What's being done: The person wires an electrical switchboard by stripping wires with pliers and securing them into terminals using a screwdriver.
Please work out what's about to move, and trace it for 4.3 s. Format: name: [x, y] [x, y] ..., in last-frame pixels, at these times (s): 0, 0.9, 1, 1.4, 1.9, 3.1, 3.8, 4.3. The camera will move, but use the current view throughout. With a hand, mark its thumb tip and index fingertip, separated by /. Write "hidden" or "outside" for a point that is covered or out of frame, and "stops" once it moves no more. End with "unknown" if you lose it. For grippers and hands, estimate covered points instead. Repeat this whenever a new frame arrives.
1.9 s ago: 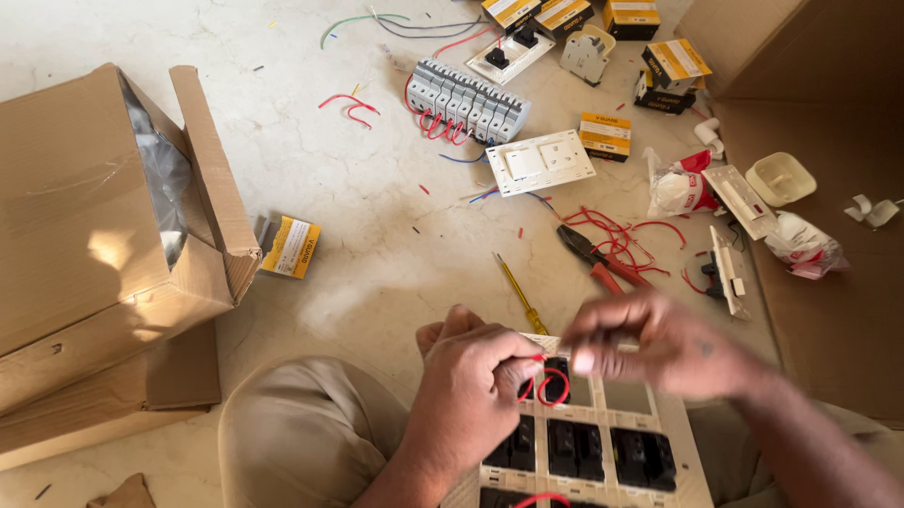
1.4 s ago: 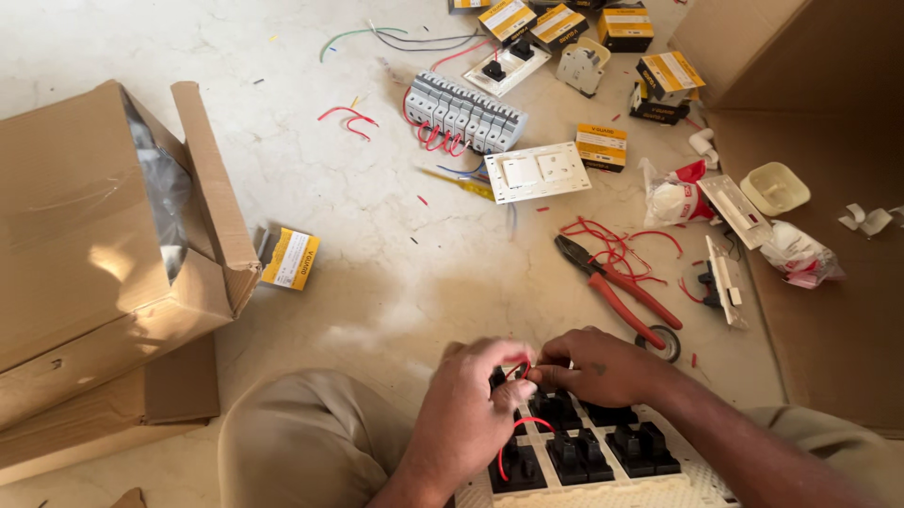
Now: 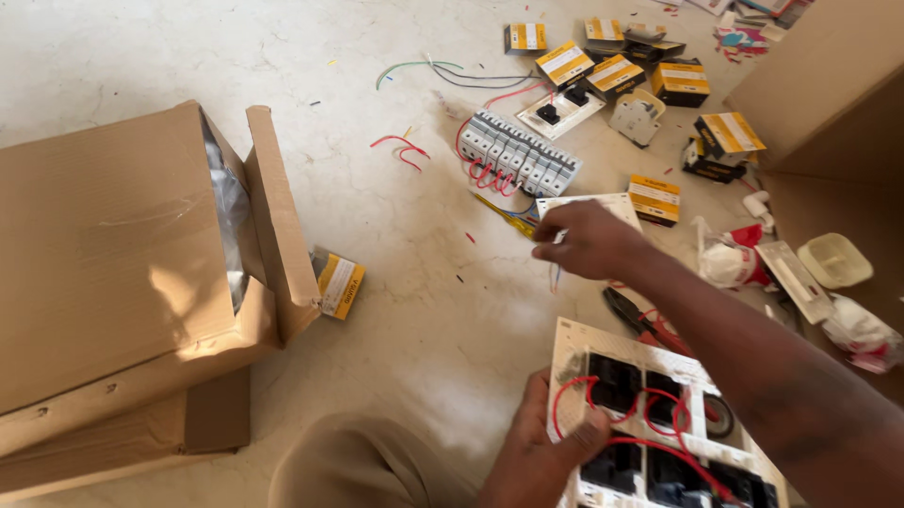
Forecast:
white switchboard with black switches and red wires: [657, 454] [656, 440] [660, 453] [649, 459] [612, 417] [614, 423] [623, 423] [630, 424]
yellow screwdriver: [514, 220] [580, 192] [656, 212] [845, 343] [785, 359] [702, 370] [744, 385] [774, 408]
left hand: [601, 417]/[589, 371] [634, 470]/[596, 361] [621, 474]/[590, 373] [607, 456]/[584, 371] [576, 400]/[566, 325] [573, 405]/[563, 327] [581, 412]/[574, 318] [584, 415]/[580, 315]
right hand: [538, 254]/[542, 235] [596, 240]/[589, 220] [679, 265]/[655, 229] [853, 350]/[846, 324] [757, 359]/[828, 277] [663, 337]/[692, 351] [695, 397]/[718, 385] [709, 415]/[718, 392]

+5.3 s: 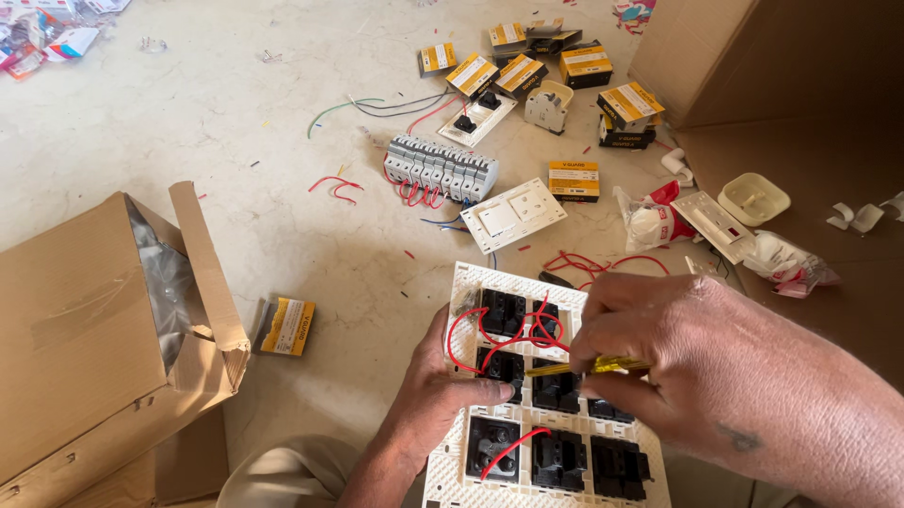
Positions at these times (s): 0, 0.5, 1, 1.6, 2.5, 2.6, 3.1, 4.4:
yellow screwdriver: [596, 365] [705, 252] [570, 335] [582, 310] [580, 317] [570, 319] [578, 330] [532, 361]
left hand: [505, 395]/[493, 302] [506, 395]/[494, 305] [505, 392]/[496, 309] [505, 394]/[493, 306] [505, 394]/[493, 313] [503, 393]/[491, 315] [501, 393]/[490, 315] [476, 391]/[478, 317]
right hand: [569, 389]/[574, 361] [688, 280]/[676, 230] [552, 376]/[577, 364] [526, 365]/[538, 358] [531, 365]/[559, 368] [527, 366]/[555, 367] [545, 372]/[551, 366] [535, 398]/[536, 382]

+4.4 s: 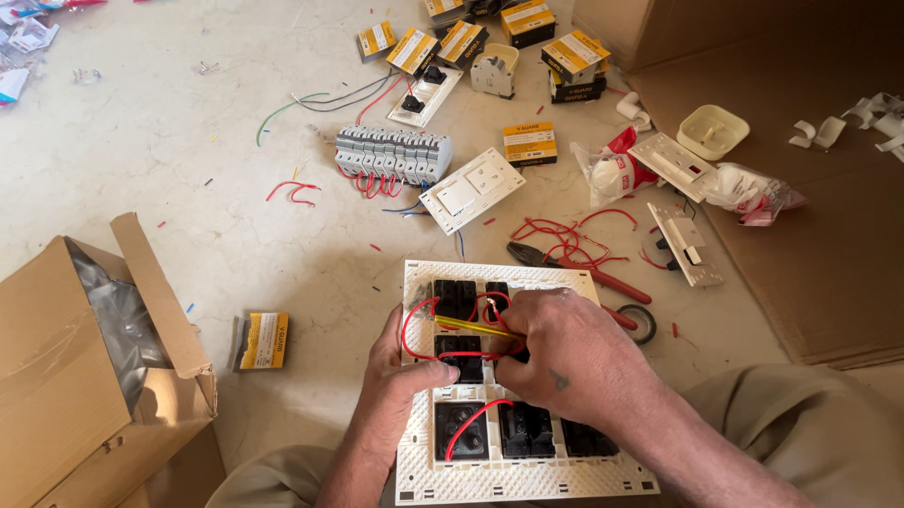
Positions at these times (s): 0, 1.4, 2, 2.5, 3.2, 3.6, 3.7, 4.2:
white switchboard with black switches and red wires: [517, 374] [520, 377] [519, 373] [517, 372] [512, 362] [511, 356] [508, 353] [475, 345]
yellow screwdriver: [497, 333] [501, 344] [512, 323] [510, 338] [498, 352] [499, 366] [503, 356] [508, 337]
left hand: [447, 372]/[444, 297] [454, 375]/[447, 296] [455, 373]/[443, 290] [453, 374]/[441, 290] [451, 367]/[439, 288] [447, 369]/[434, 286] [449, 367]/[433, 282] [457, 365]/[419, 264]
right hand: [505, 369]/[505, 353] [505, 361]/[515, 345] [507, 354]/[513, 340] [511, 363]/[507, 334] [502, 367]/[500, 345] [513, 361]/[487, 333] [514, 362]/[488, 332] [508, 346]/[487, 328]

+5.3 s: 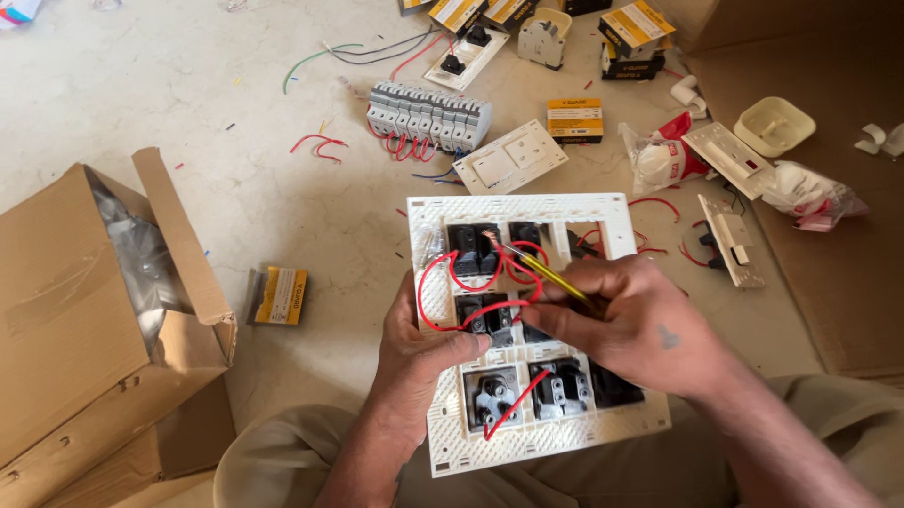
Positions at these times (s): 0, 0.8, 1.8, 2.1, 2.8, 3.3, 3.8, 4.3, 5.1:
white switchboard with black switches and red wires: [534, 327] [546, 425] [559, 419] stops
yellow screwdriver: [568, 288] [569, 428] [589, 362] [604, 352] [605, 424] [615, 381] [616, 374] [595, 374] [574, 387]
left hand: [482, 343]/[461, 263] [480, 422]/[517, 321] [528, 407]/[476, 287] [529, 405]/[477, 285] [531, 413]/[479, 286] [539, 407]/[478, 290] [538, 409]/[479, 295] [537, 407]/[485, 276] [545, 410]/[507, 291]
right hand: [527, 320]/[538, 318] [555, 464]/[551, 440] [554, 392]/[553, 369] [551, 382]/[549, 370] [570, 435]/[562, 398] [569, 406]/[565, 387] [563, 400]/[564, 386] [555, 398]/[555, 381] [571, 410]/[558, 365]

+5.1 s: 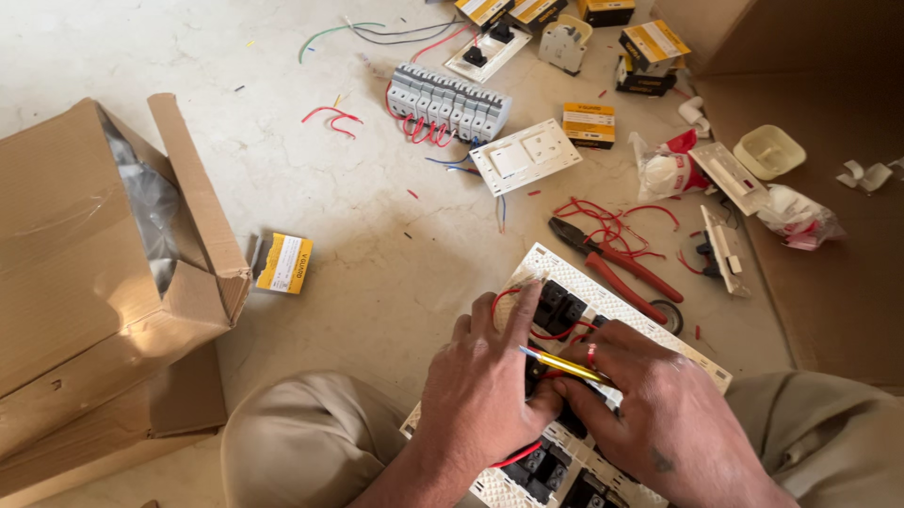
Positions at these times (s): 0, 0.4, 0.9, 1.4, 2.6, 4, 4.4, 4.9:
yellow screwdriver: [579, 371] [562, 395] [561, 361] [722, 355] [667, 346] [568, 370] [568, 362] [564, 363]
left hand: [550, 392]/[524, 274] [550, 392]/[521, 276] [546, 394]/[522, 282] [546, 387]/[514, 260] [557, 380]/[500, 274] [561, 374]/[501, 273] [569, 371]/[495, 274] [558, 370]/[494, 274]
right hand: [575, 393]/[565, 350] [589, 401]/[557, 373] [579, 381]/[566, 376] [714, 382]/[686, 331] [653, 365]/[674, 353] [629, 392]/[590, 342] [639, 383]/[623, 359] [629, 384]/[610, 364]

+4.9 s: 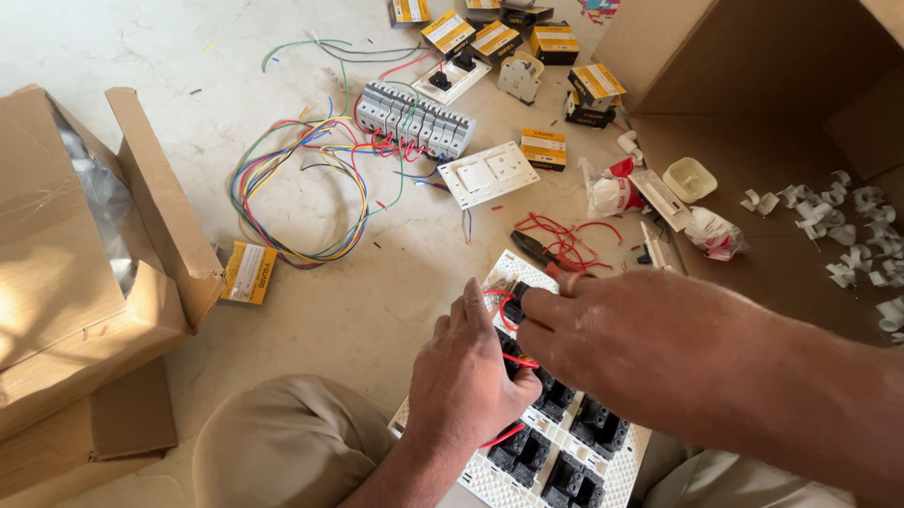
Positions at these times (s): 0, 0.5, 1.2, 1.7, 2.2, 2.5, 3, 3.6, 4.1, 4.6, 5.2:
yellow screwdriver: [534, 357] [535, 358] [534, 357] [536, 357] [539, 356] [541, 356] [539, 358] [530, 361] [536, 355] [577, 364] [570, 357]
left hand: [524, 368]/[464, 280] [526, 372]/[462, 283] [523, 371]/[465, 282] [536, 373]/[464, 284] [529, 371]/[464, 281] [523, 371]/[464, 280] [526, 364]/[463, 280] [523, 370]/[459, 278] [524, 371]/[461, 258] [524, 378]/[460, 263] [523, 383]/[460, 268]
right hand: [592, 372]/[575, 356] [602, 373]/[585, 355] [584, 361]/[553, 340] [593, 369]/[577, 358] [597, 369]/[585, 351] [585, 374]/[593, 352] [575, 356]/[588, 341] [599, 358]/[587, 328] [606, 368]/[600, 331] [589, 396]/[608, 366] [571, 376]/[599, 359]

